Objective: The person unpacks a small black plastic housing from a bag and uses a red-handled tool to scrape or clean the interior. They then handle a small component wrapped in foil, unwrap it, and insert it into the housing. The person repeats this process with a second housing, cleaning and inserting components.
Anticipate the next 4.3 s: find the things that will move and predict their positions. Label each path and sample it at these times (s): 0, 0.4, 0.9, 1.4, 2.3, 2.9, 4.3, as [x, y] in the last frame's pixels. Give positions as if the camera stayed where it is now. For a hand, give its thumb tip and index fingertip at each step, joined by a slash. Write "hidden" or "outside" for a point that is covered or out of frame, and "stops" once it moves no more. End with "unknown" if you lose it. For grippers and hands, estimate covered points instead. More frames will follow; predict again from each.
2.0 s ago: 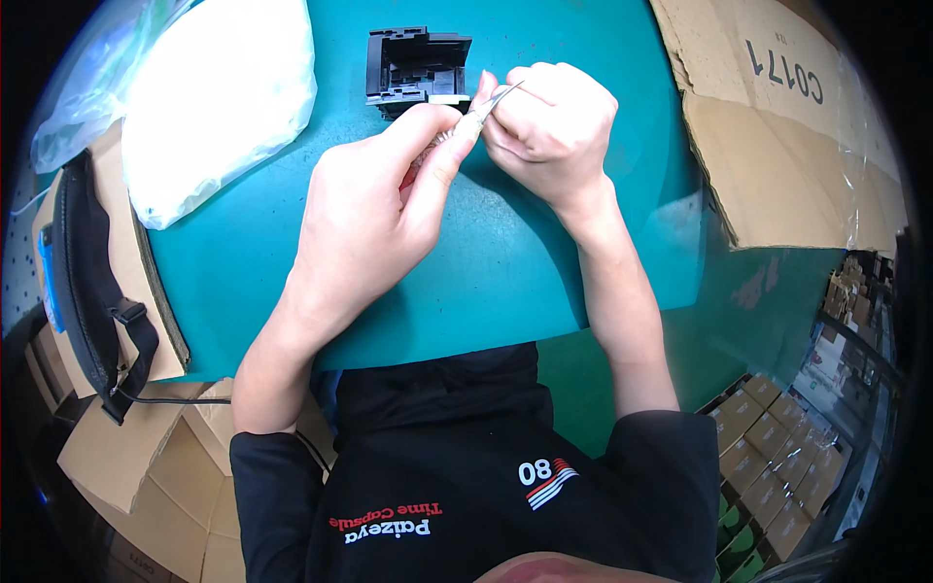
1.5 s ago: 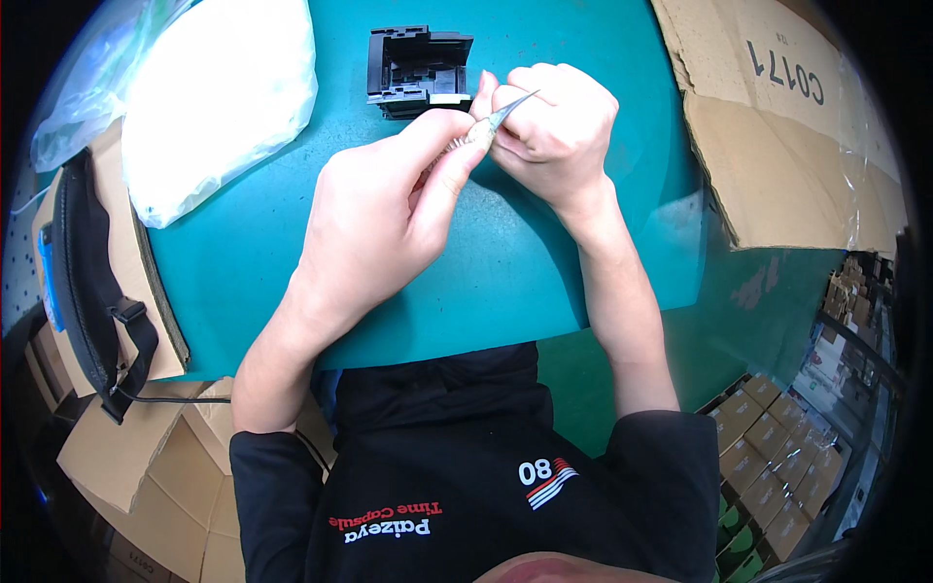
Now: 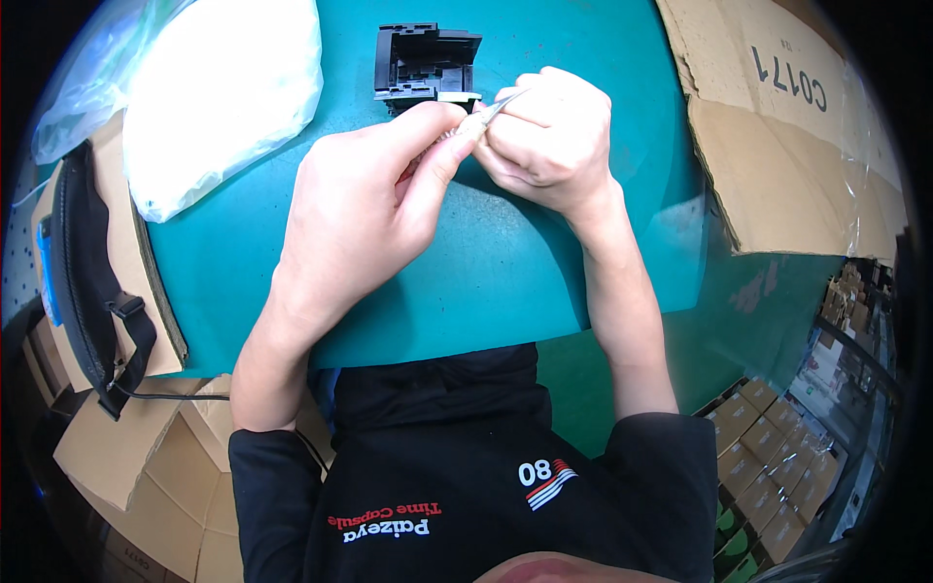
red-handled craft knife: [468, 128] [457, 120] [462, 124] [460, 125] [459, 124] [482, 151] [511, 232]
left hand: [459, 140]/[461, 127] [448, 134]/[442, 127] [456, 138]/[448, 135] [458, 138]/[450, 135] [459, 134]/[444, 135] [472, 164]/[466, 158] [492, 247]/[540, 183]
right hand: [471, 120]/[507, 143] [471, 120]/[507, 143] [468, 137]/[500, 152] [466, 143]/[504, 159] [472, 149]/[501, 157] [476, 149]/[506, 157] [479, 146]/[503, 163]

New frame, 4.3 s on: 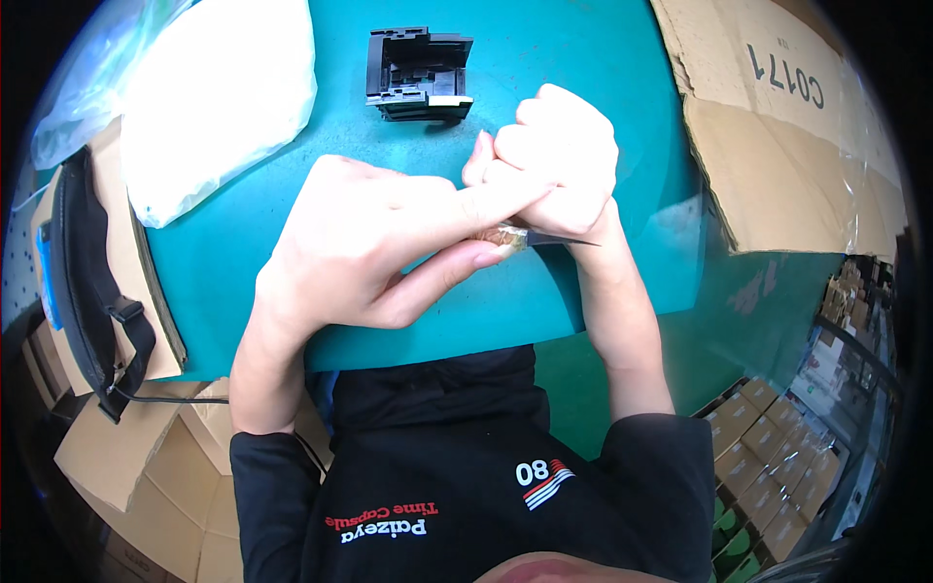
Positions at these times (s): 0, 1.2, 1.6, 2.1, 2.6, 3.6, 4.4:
red-handled craft knife: [503, 236] [458, 161] [458, 161] [408, 90] [417, 88] [466, 193] [453, 324]
left hand: [485, 251]/[532, 186] [441, 176]/[448, 158] [441, 173]/[448, 156] [412, 105]/[410, 92] [419, 105]/[400, 101] [466, 137]/[421, 157] [511, 260]/[428, 255]
right hand: [473, 150]/[496, 167] [460, 192]/[501, 213] [458, 187]/[499, 210] [430, 176]/[473, 179] [431, 160]/[463, 157] [477, 92]/[487, 88] [473, 106]/[479, 100]

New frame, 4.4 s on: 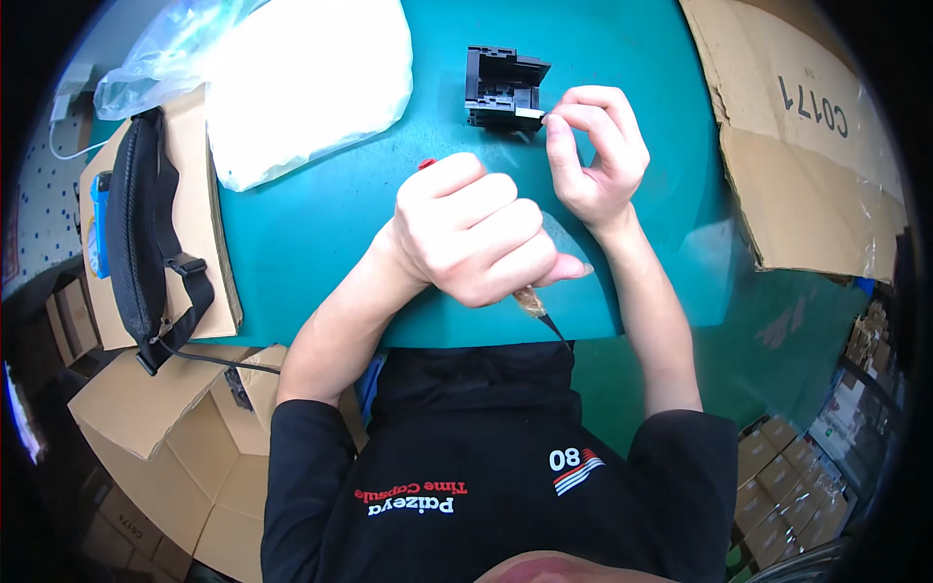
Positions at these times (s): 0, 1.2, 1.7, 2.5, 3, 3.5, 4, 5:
red-handled craft knife: [525, 297] [556, 207] [561, 208] [562, 212] [561, 206] [444, 81] [465, 117] [479, 122]
black plastic housing: [506, 89] [506, 89] [506, 89] [506, 89] [506, 89] [506, 89] [533, 85] [537, 119]
left hand: [576, 248]/[510, 237] [546, 172]/[575, 97] [539, 160]/[570, 105] [556, 169]/[595, 124] [555, 203]/[592, 119] [476, 90]/[457, 55] [498, 135]/[492, 58] [468, 128]/[466, 102]
right hand: [546, 121]/[553, 117] [588, 99]/[563, 85] [573, 131]/[537, 73] [535, 149]/[529, 76] [589, 96]/[558, 71] [496, 121]/[529, 42] [514, 115]/[528, 54] [503, 161]/[528, 78]

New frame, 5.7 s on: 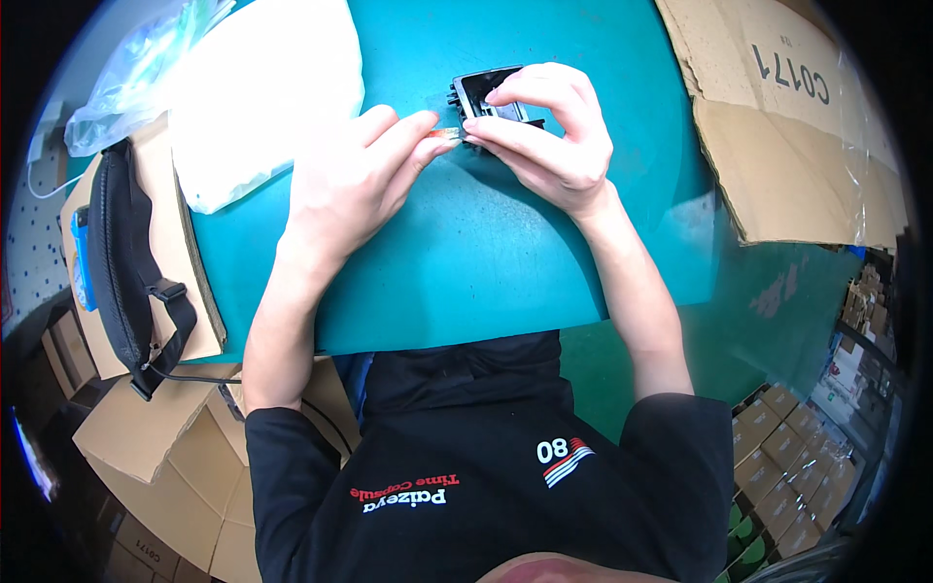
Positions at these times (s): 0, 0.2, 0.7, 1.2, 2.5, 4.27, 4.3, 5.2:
red-handled craft knife: [442, 134] [419, 121] [428, 129] [432, 138] [435, 130] [427, 104] [429, 105] [431, 123]
black plastic housing: [493, 108] [490, 109] [499, 109] [499, 108] [497, 107] [493, 136] [493, 138] [494, 154]
left hand: [442, 146]/[429, 123] [428, 131]/[414, 113] [419, 136]/[425, 108] [421, 144]/[419, 126] [425, 136]/[419, 125] [419, 113]/[435, 84] [422, 117]/[440, 86] [427, 134]/[451, 101]
right hand: [476, 139]/[474, 124] [510, 106]/[507, 97] [466, 149]/[474, 69] [462, 149]/[475, 76] [459, 152]/[478, 74] [538, 142]/[484, 64] [549, 143]/[484, 64] [558, 172]/[479, 84]

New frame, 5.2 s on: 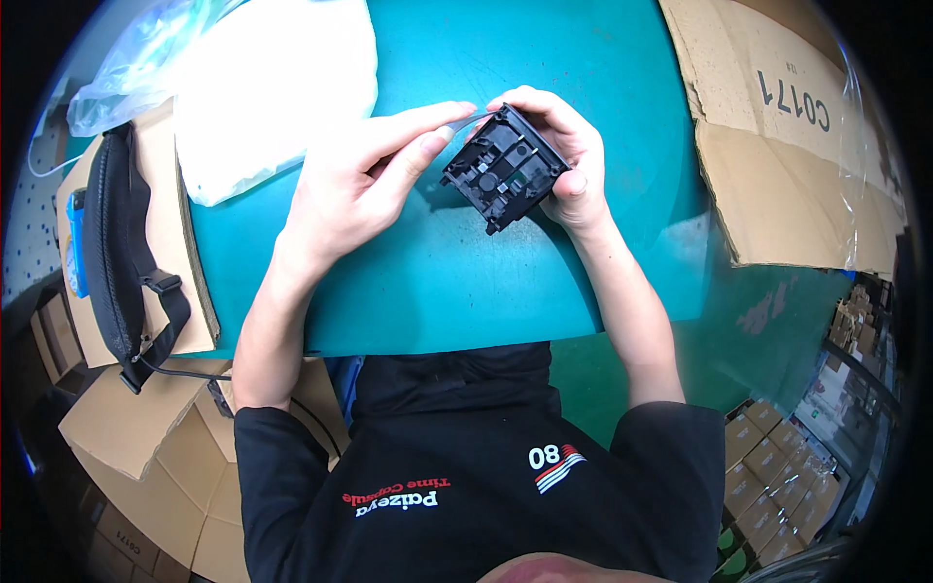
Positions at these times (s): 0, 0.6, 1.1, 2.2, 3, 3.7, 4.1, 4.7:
red-handled craft knife: [443, 131] [449, 137] [452, 147] [460, 159] [438, 129] [466, 154] [469, 158] [469, 163]
black plastic housing: [504, 168] [506, 170] [528, 161] [508, 154] [534, 141] [520, 132] [518, 139] [513, 146]
left hand: [438, 143]/[465, 111] [441, 145]/[468, 113] [436, 150]/[467, 113] [445, 175]/[445, 151] [426, 137]/[429, 110] [448, 161]/[463, 119] [450, 163]/[461, 127] [455, 166]/[449, 136]
right hand: [568, 191]/[493, 95] [568, 195]/[491, 98] [589, 237]/[525, 88] [505, 243]/[506, 116] [550, 224]/[562, 83] [588, 81]/[492, 88] [584, 84]/[492, 93] [569, 91]/[479, 101]

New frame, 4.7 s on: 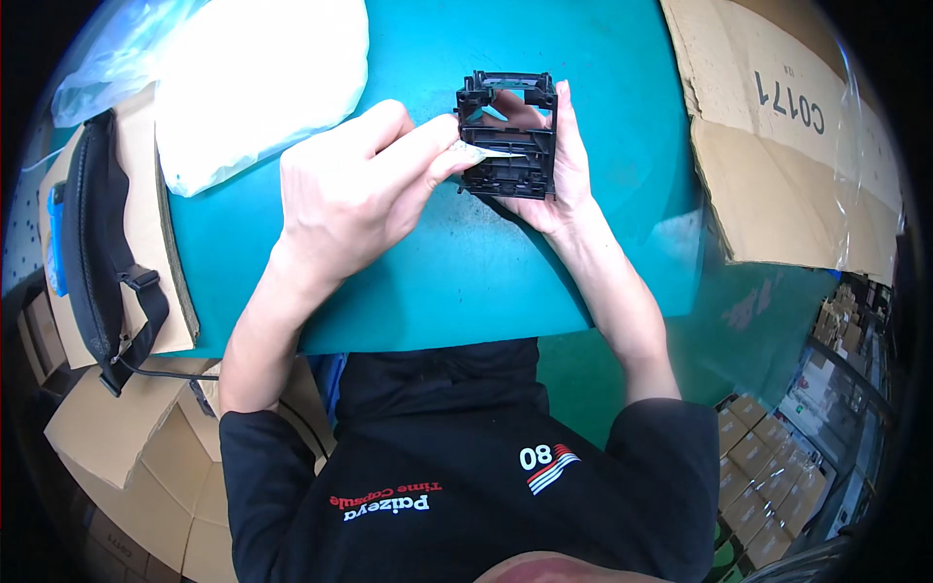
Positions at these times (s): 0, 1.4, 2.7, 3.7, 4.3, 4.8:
red-handled craft knife: [464, 152] [400, 213] [388, 161] [437, 127] [424, 130] [439, 147]
black plastic housing: [507, 136] [495, 159] [455, 99] [439, 68] [455, 46] [455, 46]
black plastic housing: hidden outside outside outside [539, 110] [513, 140]
left hand: [448, 154]/[443, 122] [436, 223]/[454, 160] [436, 155]/[423, 105] [449, 112]/[425, 109] [425, 123]/[433, 87] [425, 152]/[439, 119]
right hand: [569, 81]/[474, 89] [469, 216]/[516, 90] [483, 148]/[518, 53] outside [505, 142]/[551, 100] [492, 183]/[497, 96]

